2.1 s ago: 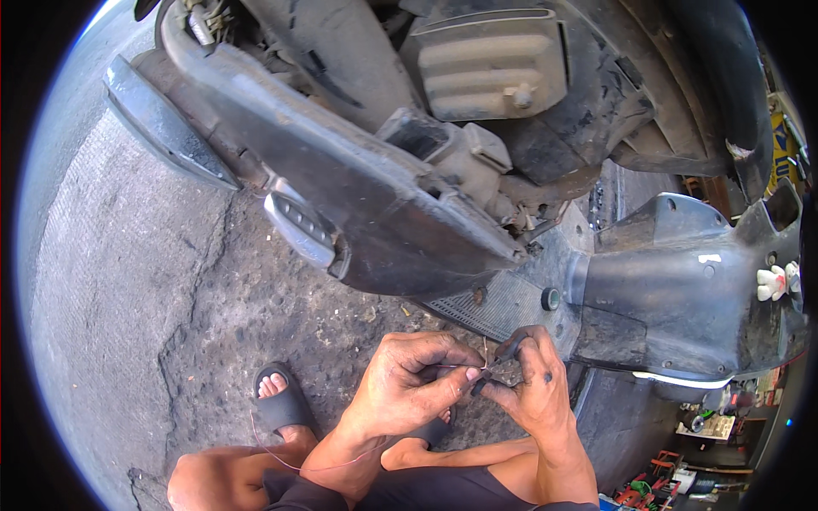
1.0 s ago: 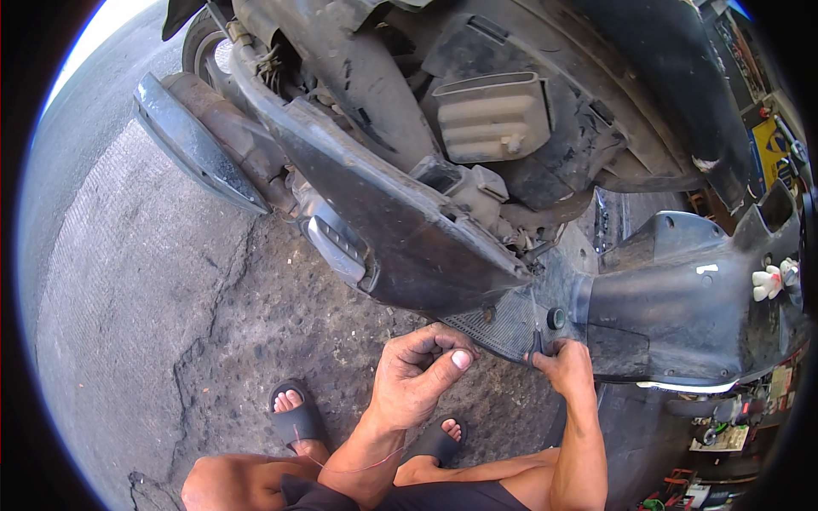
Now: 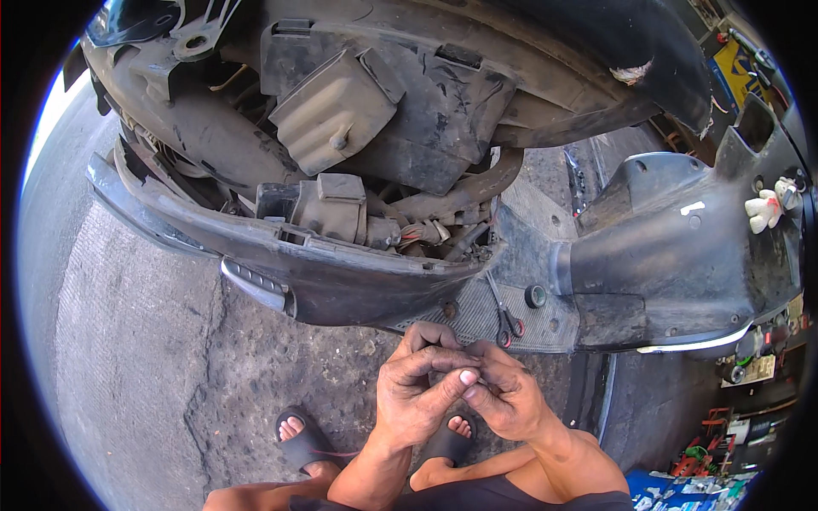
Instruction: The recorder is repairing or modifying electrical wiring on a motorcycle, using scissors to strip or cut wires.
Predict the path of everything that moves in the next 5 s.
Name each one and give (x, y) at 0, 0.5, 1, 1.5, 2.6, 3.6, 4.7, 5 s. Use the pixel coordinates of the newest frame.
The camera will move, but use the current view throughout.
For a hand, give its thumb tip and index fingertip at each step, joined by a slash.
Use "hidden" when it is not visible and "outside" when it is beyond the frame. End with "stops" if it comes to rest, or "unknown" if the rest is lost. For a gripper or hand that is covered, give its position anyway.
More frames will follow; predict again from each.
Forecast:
thin red wire: (351, 455) (465, 379) (466, 367) (464, 367) (474, 346) hidden (493, 341) (484, 297)
small black electrical connector: hidden hidden hidden hidden hidden (471, 270) (457, 286) (455, 282)
left hand: (477, 376)/(473, 361) (465, 367)/(465, 361) (456, 359)/(459, 353) (454, 358)/(457, 354) (465, 349)/(462, 326) (459, 292)/(460, 248) (457, 295)/(456, 266) (458, 293)/(450, 263)
right hand: (458, 389)/(449, 369) (472, 393)/(487, 381) (471, 381)/(473, 382) (469, 382)/(468, 375) (487, 355)/(506, 348) (485, 282)/(490, 258) (518, 294)/(515, 283) (484, 299)/(484, 287)

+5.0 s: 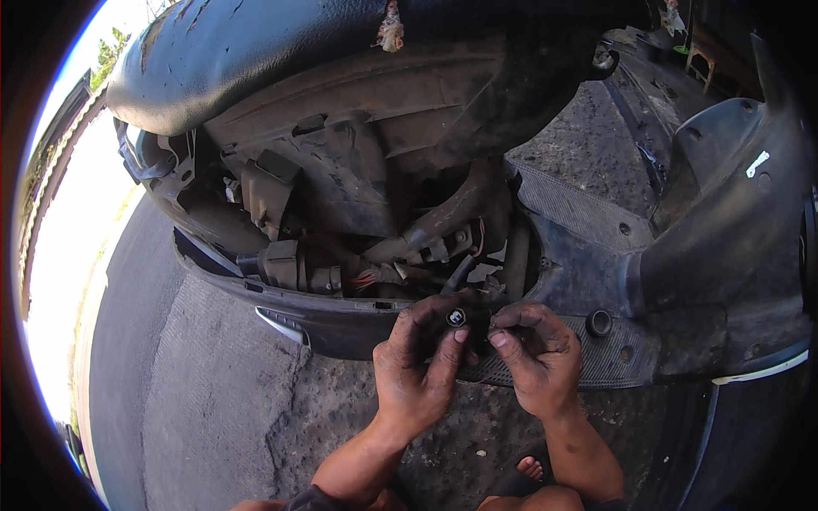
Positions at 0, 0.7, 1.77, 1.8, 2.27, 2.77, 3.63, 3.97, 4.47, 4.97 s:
thin red wire: (496, 332) (590, 390) (572, 422) (582, 392) (599, 363) (611, 360) (621, 355) (622, 350) (628, 327) (617, 337)
small black electrical connector: (456, 318) (470, 317) (475, 309) (476, 309) (478, 308) stops
left hand: (461, 329)/(450, 300) (469, 332)/(467, 298) (476, 320)/(467, 291) (477, 320)/(468, 291) (478, 319)/(470, 290) stops
right hand: (496, 334)/(496, 322) (670, 294)/(677, 237) (682, 369)/(676, 279) (689, 345)/(672, 275) (515, 375)/(515, 351) (509, 346)/(513, 317) (513, 307)/(517, 301) (515, 309)/(519, 304) (516, 301)/(517, 290) (505, 309)/(506, 298)

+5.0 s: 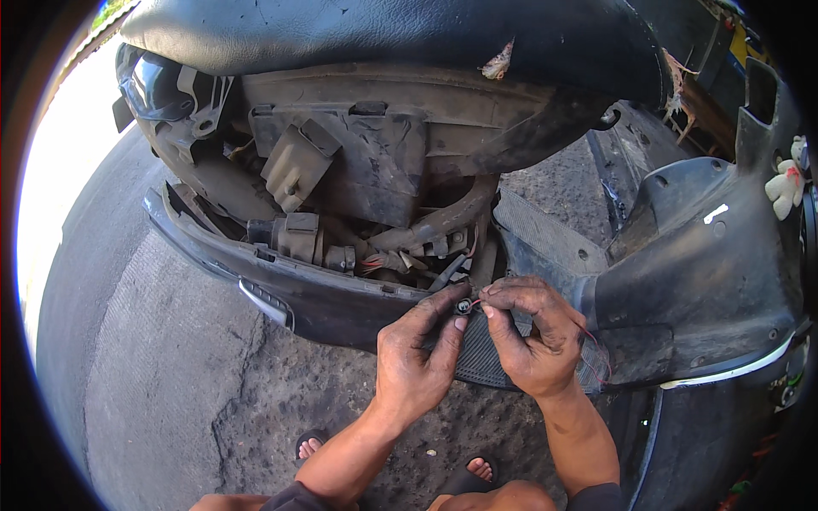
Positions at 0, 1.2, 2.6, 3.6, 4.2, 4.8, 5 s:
thin red wire: (588, 333) (570, 274) (555, 284) (555, 291) (473, 418) (494, 318) (486, 320)
right hand: (490, 305)/(495, 294) (596, 297)/(605, 269) (490, 315)/(489, 295) (496, 318)/(495, 318) (495, 312)/(491, 296) (517, 312)/(526, 296) (509, 321)/(514, 307)

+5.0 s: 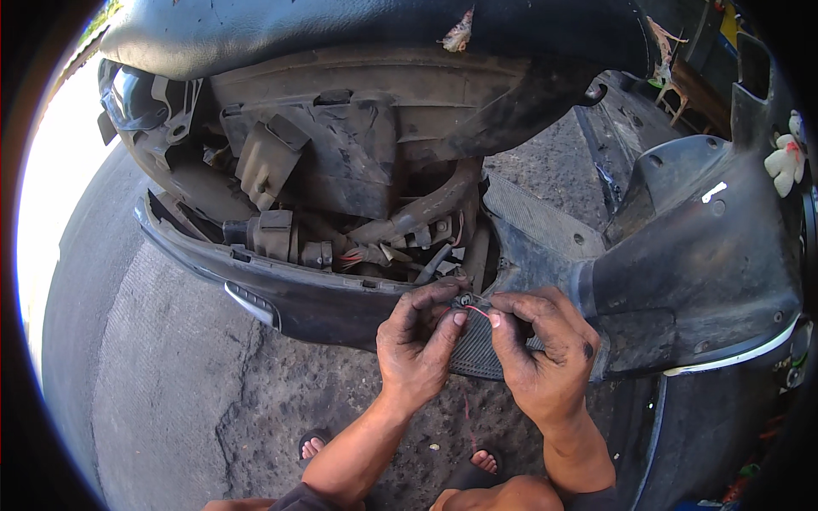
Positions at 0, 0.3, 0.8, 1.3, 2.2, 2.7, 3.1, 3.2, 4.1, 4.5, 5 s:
thin red wire: (478, 310) (472, 312) (472, 311) (465, 375) (489, 310) (502, 314) (500, 312) (464, 385) (487, 310) (492, 306) (455, 301)
left hand: (462, 315)/(451, 288) (457, 317)/(447, 291) (458, 319)/(449, 292) (466, 320)/(453, 292) (471, 318)/(460, 294) (472, 317)/(460, 293) (474, 317)/(462, 292) (476, 317)/(464, 293) (471, 316)/(460, 288) (468, 315)/(458, 283) (444, 315)/(441, 302)
right hand: (502, 311)/(506, 296) (484, 318)/(492, 304) (484, 315)/(489, 304) (484, 314)/(489, 303) (486, 317)/(494, 300) (490, 312)/(495, 303) (490, 310)/(494, 302) (491, 310)/(495, 303) (489, 323)/(497, 303) (473, 316)/(485, 285) (476, 300)/(485, 281)

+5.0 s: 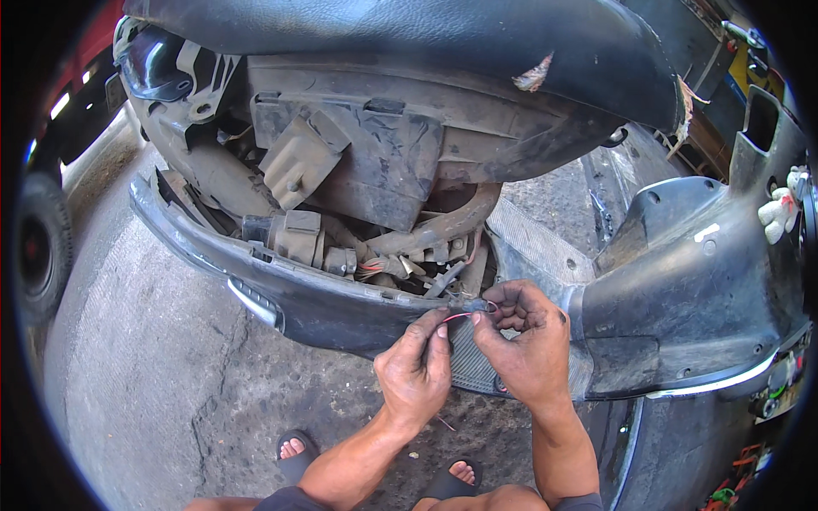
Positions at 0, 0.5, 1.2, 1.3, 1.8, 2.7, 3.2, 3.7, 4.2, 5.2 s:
thin red wire: (458, 316) (442, 330) (462, 318) (462, 317) (473, 313) (438, 323) (436, 328) (441, 318) (461, 320) (454, 318)
small black electrical connector: (476, 305) (466, 311) (474, 306) (474, 306) (477, 306) (470, 311) (468, 315) (470, 314) (472, 317) (458, 318)
left hand: (445, 329)/(443, 315) (441, 337)/(435, 324) (456, 321)/(457, 302) (453, 319)/(456, 303) (461, 320)/(454, 304) (451, 310)/(446, 310) (449, 308)/(442, 311) (454, 314)/(443, 300) (450, 319)/(446, 311) (449, 322)/(445, 315)
right hand: (479, 317)/(489, 299) (469, 321)/(481, 302) (481, 312)/(485, 314) (482, 312)/(484, 309) (479, 320)/(482, 294) (471, 326)/(474, 300) (467, 332)/(472, 307) (474, 330)/(473, 301) (472, 331)/(470, 305) (470, 317)/(457, 305)

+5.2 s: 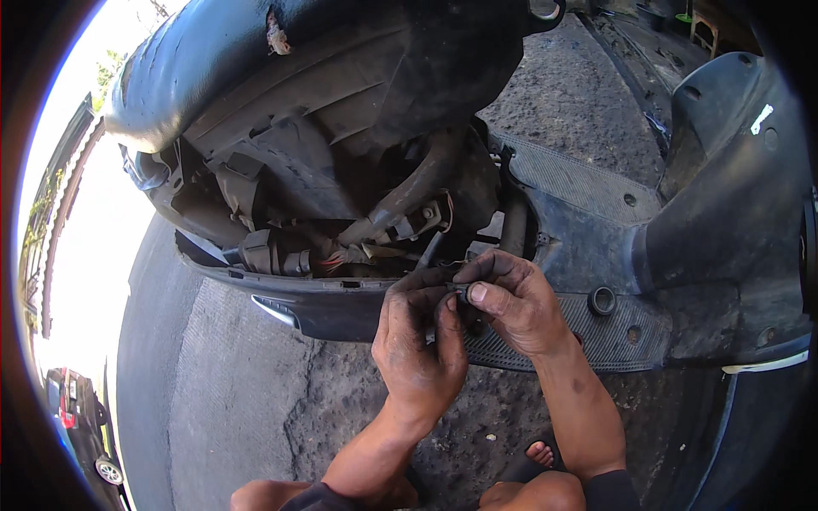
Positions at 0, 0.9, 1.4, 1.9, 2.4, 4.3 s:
thin red wire: (458, 294) (465, 294) (440, 306) (454, 300) (454, 296) (468, 282)
small black electrical connector: (464, 293) (475, 289) (470, 288) (477, 287) (477, 283) (485, 268)
left hand: (453, 299)/(445, 293) (461, 301)/(449, 294) (450, 299)/(441, 291) (460, 302)/(447, 290) (460, 298)/(447, 287) (454, 315)/(454, 311)
right hand: (476, 289)/(462, 278) (490, 287)/(475, 269) (475, 305)/(467, 273) (478, 302)/(472, 269) (482, 297)/(479, 265) (567, 363)/(580, 348)

